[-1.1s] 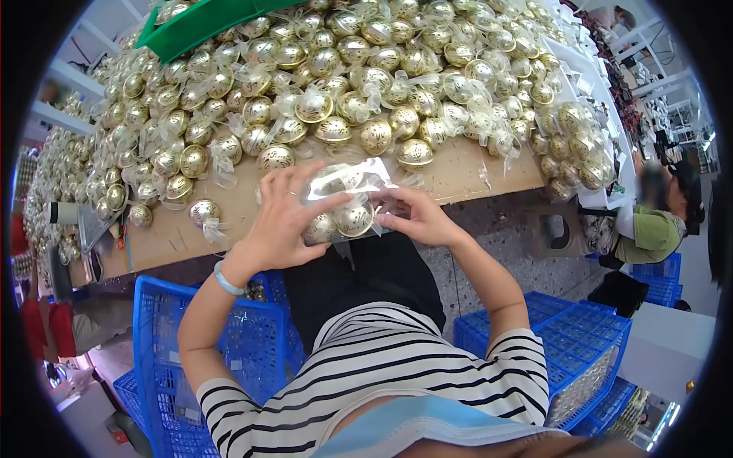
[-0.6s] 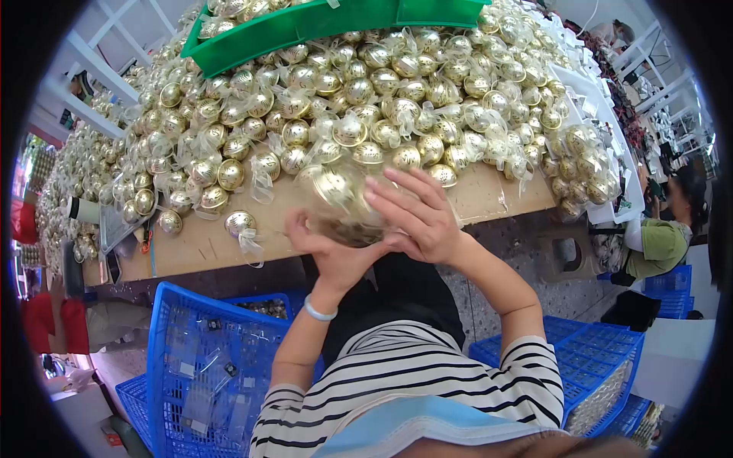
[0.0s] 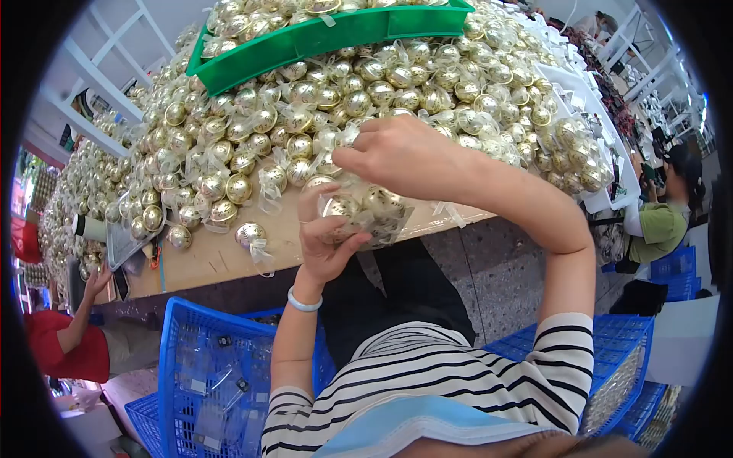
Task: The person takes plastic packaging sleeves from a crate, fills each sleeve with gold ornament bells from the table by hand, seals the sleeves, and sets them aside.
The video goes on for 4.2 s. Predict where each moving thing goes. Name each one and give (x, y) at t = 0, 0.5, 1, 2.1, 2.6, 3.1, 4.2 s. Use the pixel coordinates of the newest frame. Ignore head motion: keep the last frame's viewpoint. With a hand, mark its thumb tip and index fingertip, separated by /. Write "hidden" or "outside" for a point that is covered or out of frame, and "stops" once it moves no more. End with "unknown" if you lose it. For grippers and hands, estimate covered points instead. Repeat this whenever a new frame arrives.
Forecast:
clear plastic sleeve filled with gold bells: (363, 210) (361, 209) (361, 213) (371, 221) (377, 215) (379, 201) (389, 209)
left hand: (371, 236)/(342, 214) (368, 235)/(336, 213) (340, 230)/(294, 197) (344, 223)/(325, 200) (358, 217)/(345, 197) (353, 221)/(348, 215) (366, 216)/(362, 200)
right hand: (369, 172)/(354, 159) (392, 174)/(388, 153) (393, 214)/(381, 183) (399, 225)/(394, 207) (403, 220)/(403, 206) (400, 203)/(397, 196) (402, 234)/(391, 186)

